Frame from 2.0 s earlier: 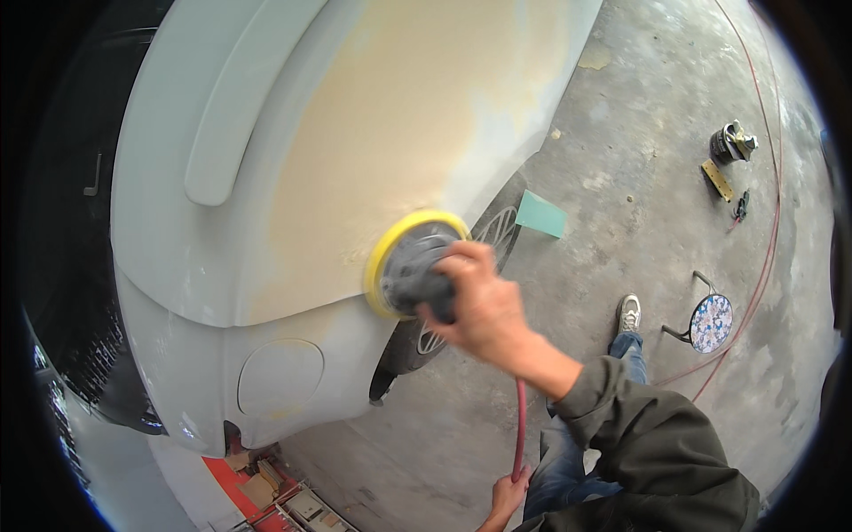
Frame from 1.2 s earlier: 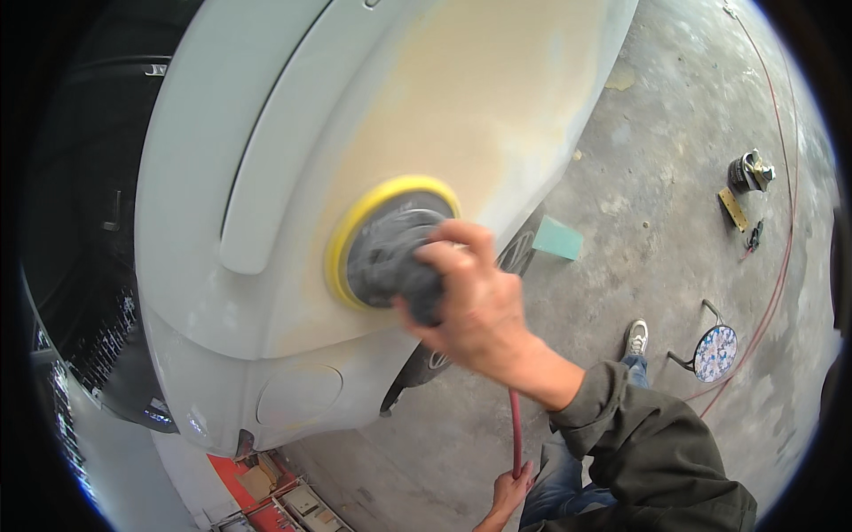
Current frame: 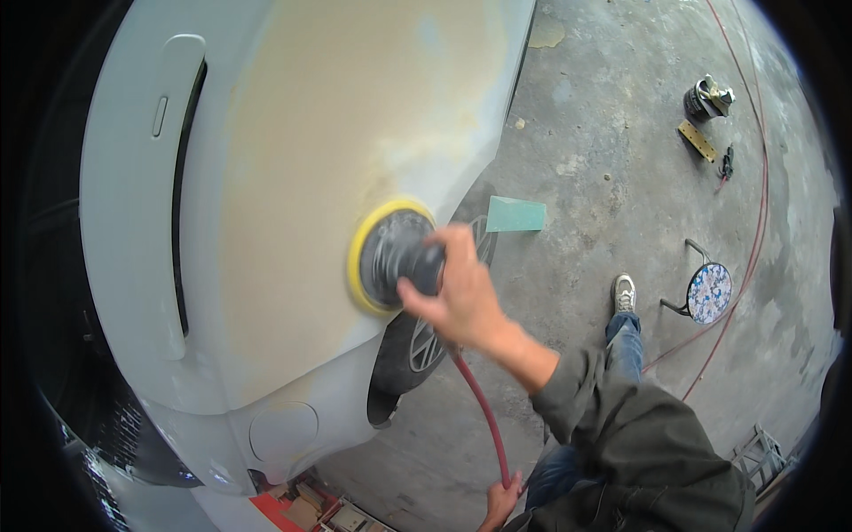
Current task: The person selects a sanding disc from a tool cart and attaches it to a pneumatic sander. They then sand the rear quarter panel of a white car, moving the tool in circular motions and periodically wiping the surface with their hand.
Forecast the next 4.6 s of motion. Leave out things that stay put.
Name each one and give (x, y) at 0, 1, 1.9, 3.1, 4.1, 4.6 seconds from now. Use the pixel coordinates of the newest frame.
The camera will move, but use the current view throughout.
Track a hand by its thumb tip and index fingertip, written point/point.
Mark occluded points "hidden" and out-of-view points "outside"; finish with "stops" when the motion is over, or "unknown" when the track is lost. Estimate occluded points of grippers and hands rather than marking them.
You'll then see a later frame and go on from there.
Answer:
pneumatic sander with yellow pad: (399, 258) (400, 289) (409, 276) (386, 344) (308, 284) (323, 212)
red air hose: (487, 412) (504, 430) (524, 403) (536, 442) (507, 418) (506, 382)
left hand: (519, 476)/(518, 495) (531, 483)/(529, 502) (541, 472)/(536, 492) (540, 480)/(538, 497) (529, 457)/(529, 477) (528, 451)/(528, 472)
right hand: (403, 293)/(427, 248) (409, 306)/(431, 259) (412, 293)/(430, 245) (402, 383)/(392, 348) (339, 330)/(339, 280) (342, 243)/(356, 180)

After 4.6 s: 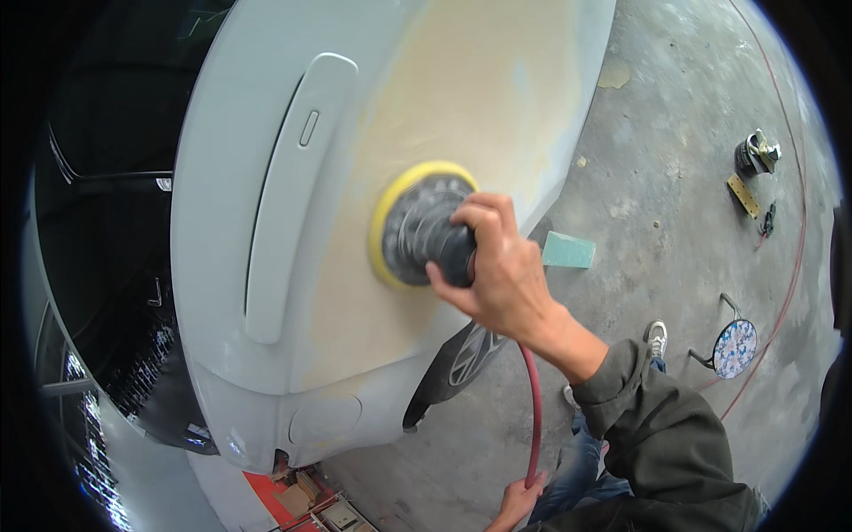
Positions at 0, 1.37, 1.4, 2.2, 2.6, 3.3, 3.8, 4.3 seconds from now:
pneumatic sander with yellow pad: (427, 229) (366, 309) (363, 298) (424, 191) (440, 125) (423, 189) (442, 180) (645, 169)
red air hose: (537, 406) (535, 442) (531, 439) (525, 385) (521, 366) (550, 407) (557, 392) (633, 330)
left hand: (544, 473)/(539, 493) (542, 471)/(538, 492) (542, 473)/(538, 493) (535, 461)/(530, 482) (541, 454)/(536, 476) (567, 449)/(563, 472) (586, 437)/(586, 461) (557, 390)/(536, 369)
right hand: (437, 258)/(464, 208) (389, 339)/(378, 312) (386, 343)/(375, 312) (434, 228)/(465, 174) (450, 156)/(486, 108) (432, 249)/(443, 187) (453, 222)/(471, 167) (652, 180)/(676, 168)

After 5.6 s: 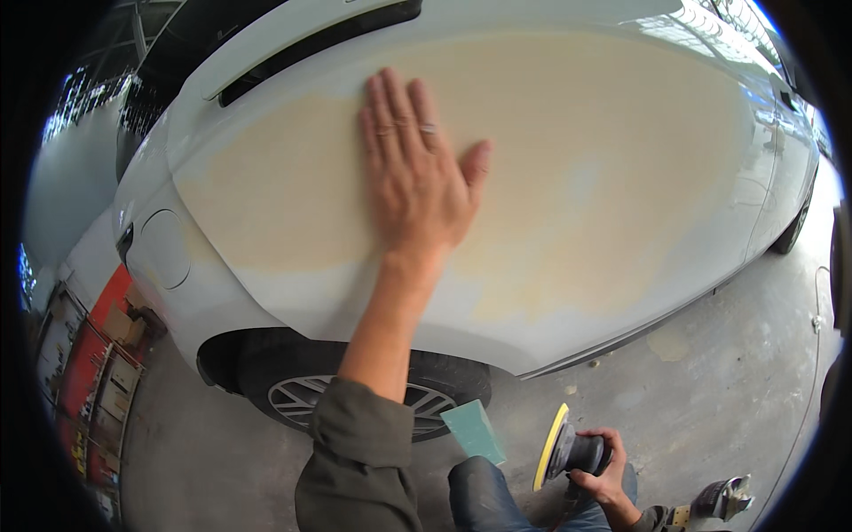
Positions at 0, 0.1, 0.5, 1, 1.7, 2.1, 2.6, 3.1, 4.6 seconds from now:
pneumatic sander with yellow pad: (570, 450) (577, 438) (596, 394) (549, 264) (480, 289) (482, 263) (508, 204) (493, 294) (551, 316)
red air hose: (566, 515) (572, 513) (556, 521) (567, 472) (546, 407) (559, 399) (562, 377) (538, 425) (536, 432)
left hand: (486, 142)/(410, 80) (535, 162)/(475, 92) (449, 245)/(410, 169) (461, 394)/(451, 370) (556, 415)/(555, 402) (559, 425)/(559, 421) (553, 424)/(555, 415) (538, 443)/(540, 435) (530, 452)/(532, 445)
right hand: (572, 474)/(590, 433) (581, 464)/(601, 421) (601, 418)/(623, 378) (559, 300)/(586, 244) (480, 331)/(498, 287) (488, 301)/(501, 255) (515, 230)/(549, 185) (488, 329)/(516, 294) (547, 335)/(582, 314)

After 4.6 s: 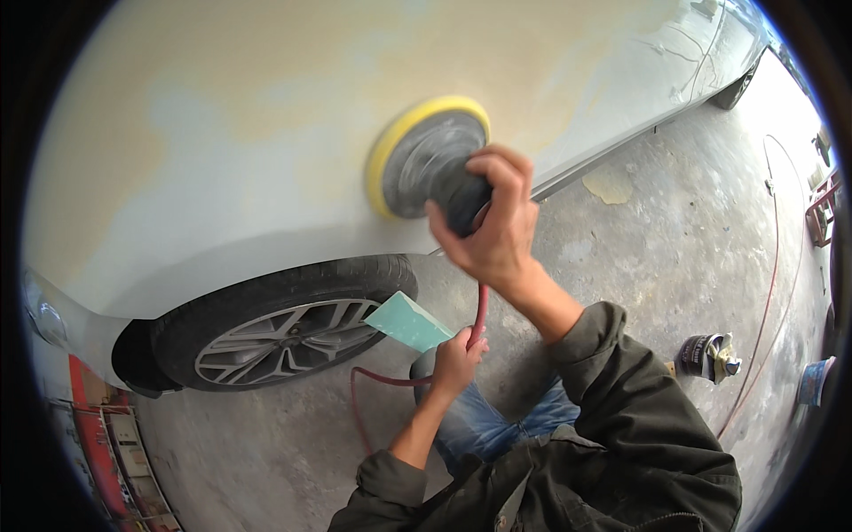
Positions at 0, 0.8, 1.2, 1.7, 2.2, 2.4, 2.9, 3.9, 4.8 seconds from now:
pneumatic sander with yellow pad: (434, 164) (361, 211) (328, 203) (327, 14) hidden hidden outside (362, 11) (633, 30)
red air hose: (481, 313) (519, 346) (500, 349) (523, 291) (560, 191) (512, 294) (558, 209) (586, 316) (592, 223)
left hand: (481, 338)/(481, 329) (530, 346)/(527, 350) (511, 349)/(513, 358) (537, 299)/(531, 298) (536, 299)/(533, 288) (530, 307)/(530, 308) (494, 346)/(494, 336) (268, 262)/(277, 251) (254, 270)/(260, 265)
right hand: (440, 193)/(480, 149) (380, 264)/(361, 207) (352, 261)/(332, 219) (326, 88)/(326, 10) unknown

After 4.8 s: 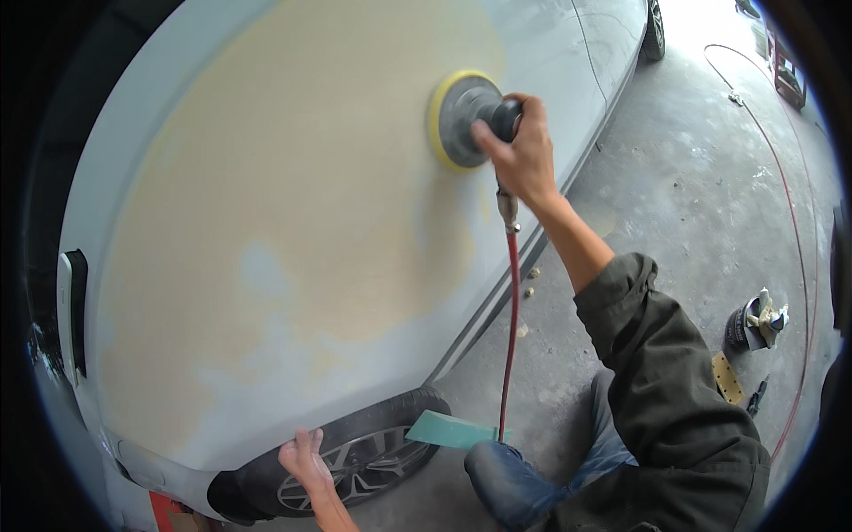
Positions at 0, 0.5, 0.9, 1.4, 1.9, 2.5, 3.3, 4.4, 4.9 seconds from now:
pneumatic sander with yellow pad: (473, 120) (415, 176) (418, 223) (446, 205) (376, 306) (379, 265) (295, 296) (361, 308) (359, 271)
red air hose: (514, 326) (515, 348) (542, 367) (527, 354) (521, 344) (481, 405) (433, 437) (451, 424) (434, 411)
right hand: (471, 126)/(503, 98) (423, 205)/(445, 161) (426, 248)/(442, 213) (449, 226)/(471, 196) (389, 355)/(380, 319) (391, 289)/(400, 253) (308, 310)/(306, 275) (373, 322)/(380, 295) (368, 271)/(385, 237)

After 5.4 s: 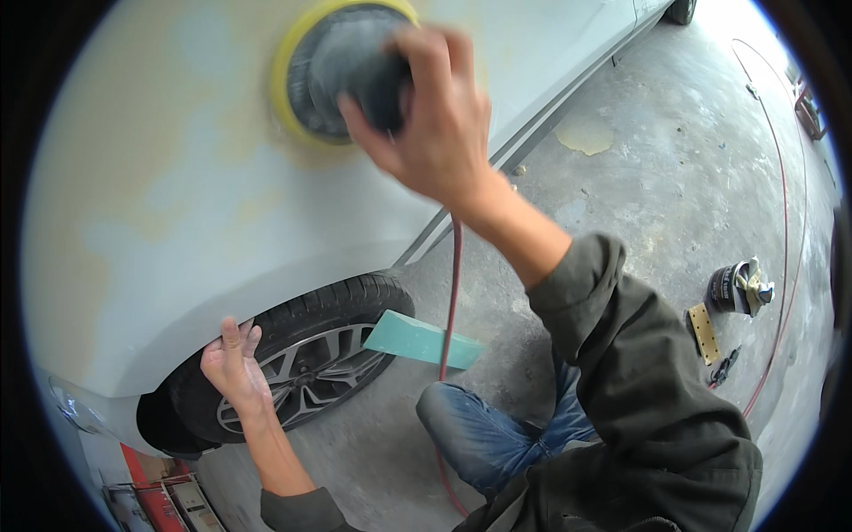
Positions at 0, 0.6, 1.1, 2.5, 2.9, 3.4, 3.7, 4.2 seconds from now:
pneumatic sander with yellow pad: (349, 74) (410, 74) (457, 84) (500, 39) (473, 100) (463, 117) (506, 114) (500, 54)
red air hose: (454, 286) (479, 266) (491, 252) (529, 218) (538, 275) (558, 308) (556, 271) (566, 240)
left hand: (222, 320)/(234, 313) (216, 329)/(225, 320) (210, 334)/(219, 323) stops
right hand: (355, 105)/(392, 44) (418, 105)/(449, 58) (455, 92)/(493, 56) (491, 57)/(528, 26) (472, 125)/(508, 94) (459, 135)/(498, 111) (506, 123)/(537, 102) (497, 70)/(535, 51)

